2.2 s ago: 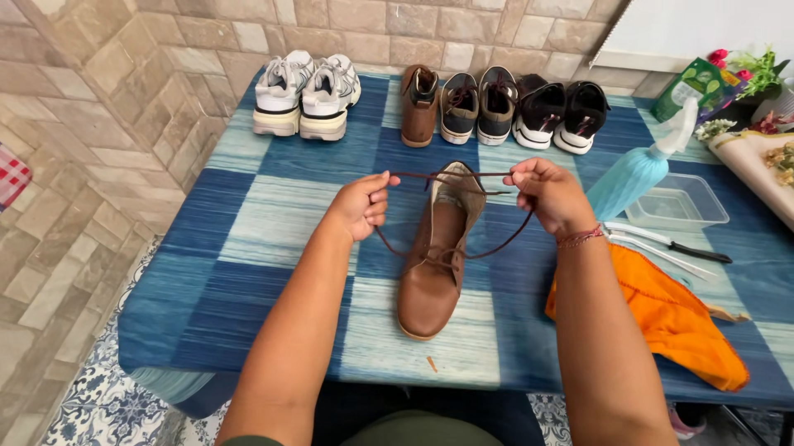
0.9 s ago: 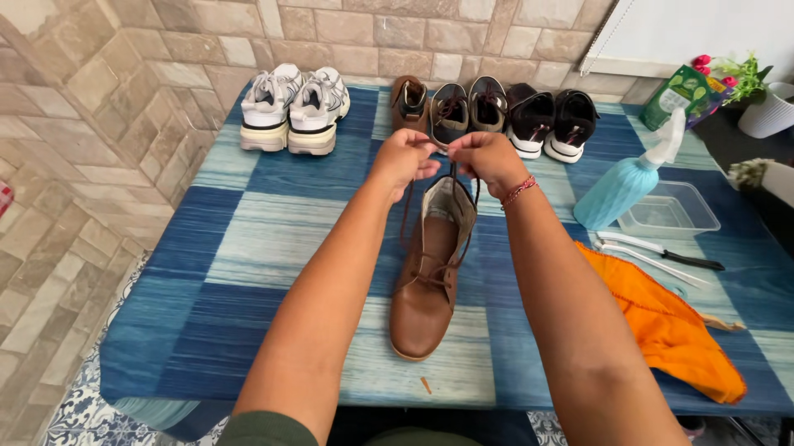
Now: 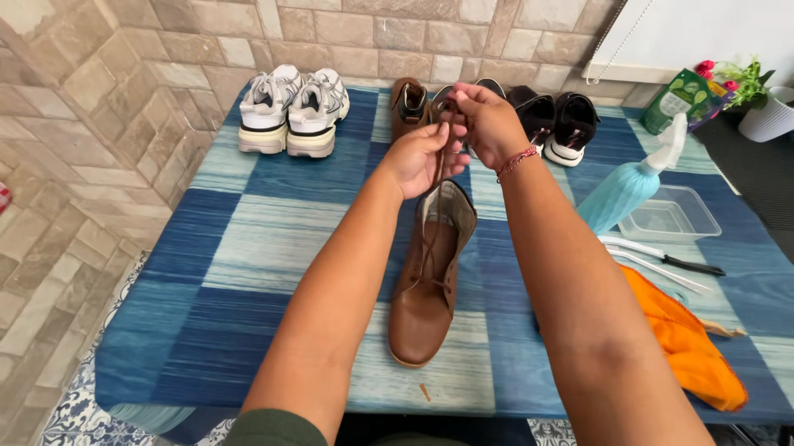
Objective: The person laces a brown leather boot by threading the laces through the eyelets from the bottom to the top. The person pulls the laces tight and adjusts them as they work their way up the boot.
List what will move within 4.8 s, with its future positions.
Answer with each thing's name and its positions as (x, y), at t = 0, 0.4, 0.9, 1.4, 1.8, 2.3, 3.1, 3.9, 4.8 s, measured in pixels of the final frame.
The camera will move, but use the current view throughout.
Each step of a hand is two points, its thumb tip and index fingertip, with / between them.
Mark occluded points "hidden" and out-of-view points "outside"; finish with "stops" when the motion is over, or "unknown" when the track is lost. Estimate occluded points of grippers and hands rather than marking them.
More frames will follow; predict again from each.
brown leather boot: (429, 275) (429, 275) (429, 275) (428, 278) (448, 261) (453, 256) (435, 281) stops
dark brown shoelace: (438, 186) (417, 183) (370, 193) (343, 210) (338, 225) (384, 253) (394, 270) (417, 231) (460, 214)
left hand: (449, 126)/(463, 131) (407, 112)/(419, 103) (321, 116)/(334, 109) (262, 155)/(269, 144) (240, 177)/(227, 165) (369, 198)/(376, 213) (395, 212)/(402, 228) (418, 231)/(417, 241) (456, 206)/(449, 196)
right hand: (459, 93)/(455, 87) (431, 141)/(443, 136) (392, 219)/(396, 215) (430, 248)/(431, 242) (448, 229)/(449, 224) (457, 234)/(453, 192) (463, 241)/(462, 229) (451, 249)/(454, 237) (472, 195)/(465, 202)

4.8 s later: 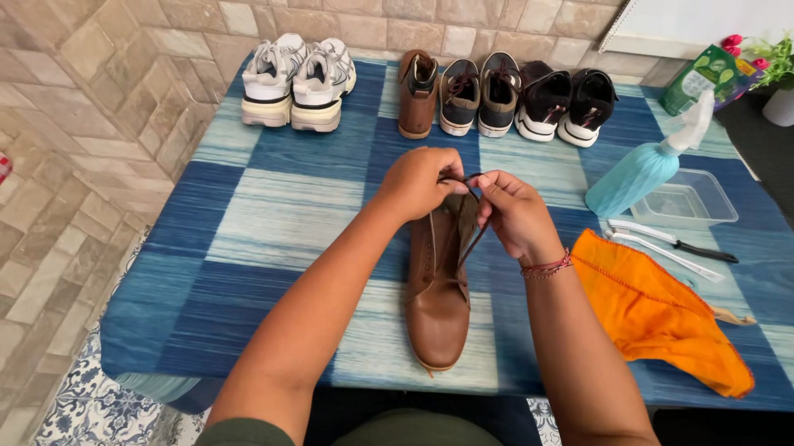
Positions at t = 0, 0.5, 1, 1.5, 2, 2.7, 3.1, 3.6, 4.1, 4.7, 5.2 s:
dark brown shoelace: (469, 198) (487, 138) (447, 178) (403, 183) (474, 233) (478, 275) (436, 262) stops
left hand: (465, 190)/(458, 179) (459, 159)/(440, 157) (432, 157)/(451, 147) (285, 88)/(306, 93) (481, 201)/(484, 221) (444, 266)/(426, 259) (430, 265)/(420, 262) (426, 269)/(427, 259) (418, 254)/(417, 252) (420, 260)/(415, 248) (420, 269)/(415, 266)
right hand: (482, 179)/(474, 185) (526, 140)/(504, 142) (460, 205)/(455, 215) (477, 217)/(472, 227) (478, 199)/(469, 173) (545, 188)/(544, 185) (447, 269)/(445, 264) (436, 273)/(436, 270) (439, 263)/(437, 260) (454, 241)/(447, 245) (456, 240)/(446, 248)

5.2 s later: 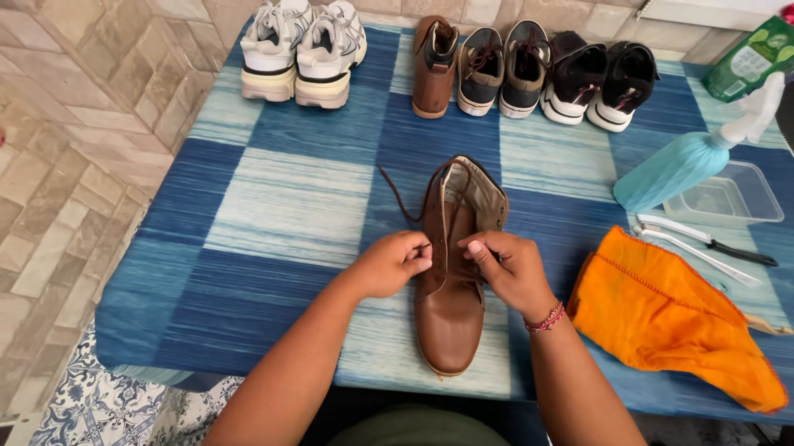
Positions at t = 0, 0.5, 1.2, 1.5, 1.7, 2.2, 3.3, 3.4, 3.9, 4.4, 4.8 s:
dark brown shoelace: (447, 263) (429, 258) (437, 259) (426, 260) (427, 264) (432, 258) (434, 250) (434, 250) (426, 238) (427, 210) (433, 187)
left hand: (430, 266)/(425, 262) (399, 218)/(402, 222) (425, 249)/(422, 246) (395, 214)/(396, 217) (421, 234)/(418, 239) (426, 266)/(423, 259) (430, 258)/(428, 259) (430, 256)/(429, 261) (430, 249)/(427, 256) (430, 251)/(428, 254) (429, 247)/(427, 242)
right hand: (472, 240)/(460, 247) (484, 237)/(463, 247) (499, 250)/(463, 248) (514, 250)/(468, 245) (512, 252)/(466, 246) (510, 252)/(465, 248) (507, 249)/(467, 248) (504, 248)/(467, 247) (463, 251)/(464, 250) (454, 203)/(453, 204) (477, 179)/(477, 176)

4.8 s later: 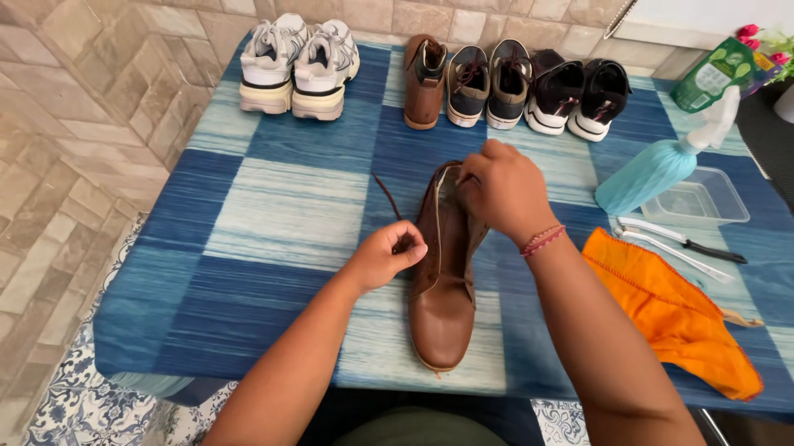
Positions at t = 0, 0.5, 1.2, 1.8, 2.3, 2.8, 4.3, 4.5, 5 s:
dark brown shoelace: (428, 192) (479, 186) (429, 221) (428, 212) (459, 263) (464, 262) (468, 262) (468, 262) (467, 271)
left hand: (426, 249)/(423, 244) (425, 237)/(418, 221) (408, 223)/(418, 233) (405, 217)/(379, 190) (459, 268)/(460, 260) (458, 264)/(454, 265) (458, 271)/(457, 275) (459, 271)/(459, 273) (461, 275)/(459, 267)
right hand: (469, 183)/(469, 181) (516, 141)/(500, 159) (454, 228)/(450, 216) (484, 222)/(472, 225) (463, 270)/(466, 274) (484, 276)/(488, 274) (471, 262)/(473, 260) (468, 263)/(469, 258) (473, 277)/(473, 272)

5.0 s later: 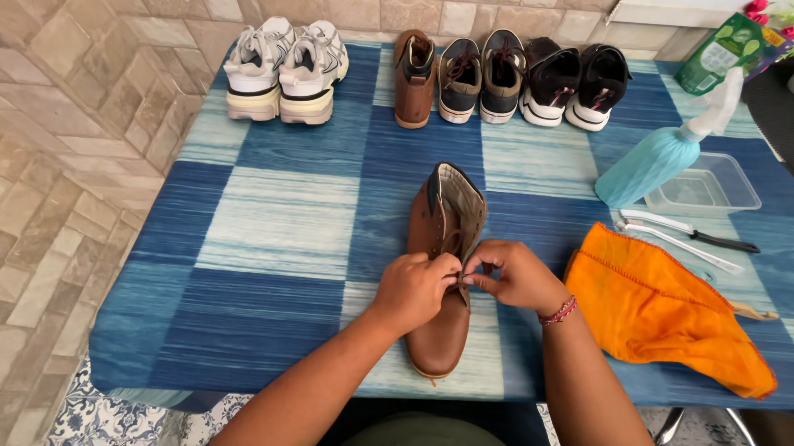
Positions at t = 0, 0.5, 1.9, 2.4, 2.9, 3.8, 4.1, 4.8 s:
dark brown shoelace: (460, 275) (473, 267) (466, 264) (465, 268) (476, 249) (483, 242) (479, 250) (500, 226)
left hand: (454, 280)/(452, 272) (461, 278)/(464, 264) (463, 277)/(456, 277) (468, 280)/(458, 264) (464, 280)/(454, 282) (475, 275)/(466, 269) (488, 253)/(476, 245) (489, 264)/(480, 257)
right hand: (467, 281)/(466, 276) (480, 274)/(483, 268) (463, 271)/(470, 266) (462, 277)/(464, 276) (479, 274)/(478, 261) (478, 272)/(475, 265) (475, 272)/(479, 261) (481, 256)/(483, 245)

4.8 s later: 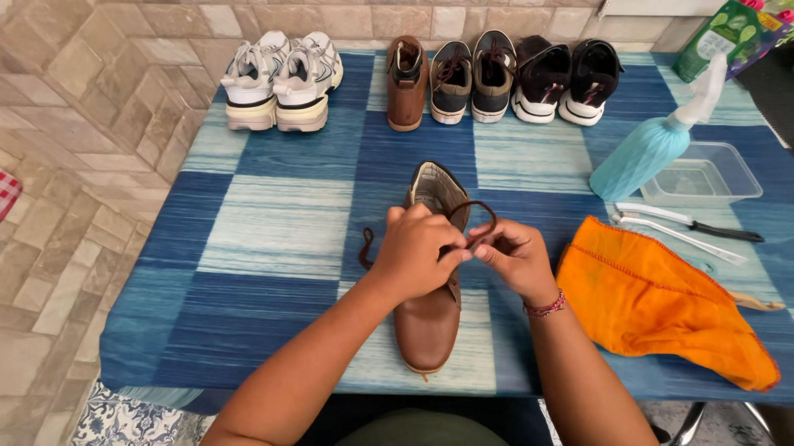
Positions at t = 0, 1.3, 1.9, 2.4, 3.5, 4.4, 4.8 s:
dark brown shoelace: (481, 221) (488, 217) (491, 246) (511, 238) (547, 203) (492, 251) (477, 274)
left hand: (471, 257)/(462, 251) (464, 259)/(458, 256) (410, 274)/(398, 255) (402, 272)/(392, 275) (383, 238)/(369, 240) (453, 242)/(446, 241) (442, 233)/(436, 234)
right hand: (465, 250)/(468, 240) (473, 252)/(478, 244) (549, 214)/(546, 211) (628, 173)/(617, 182) (738, 33)/(714, 48) (509, 191)/(501, 193) (464, 237)/(460, 209)

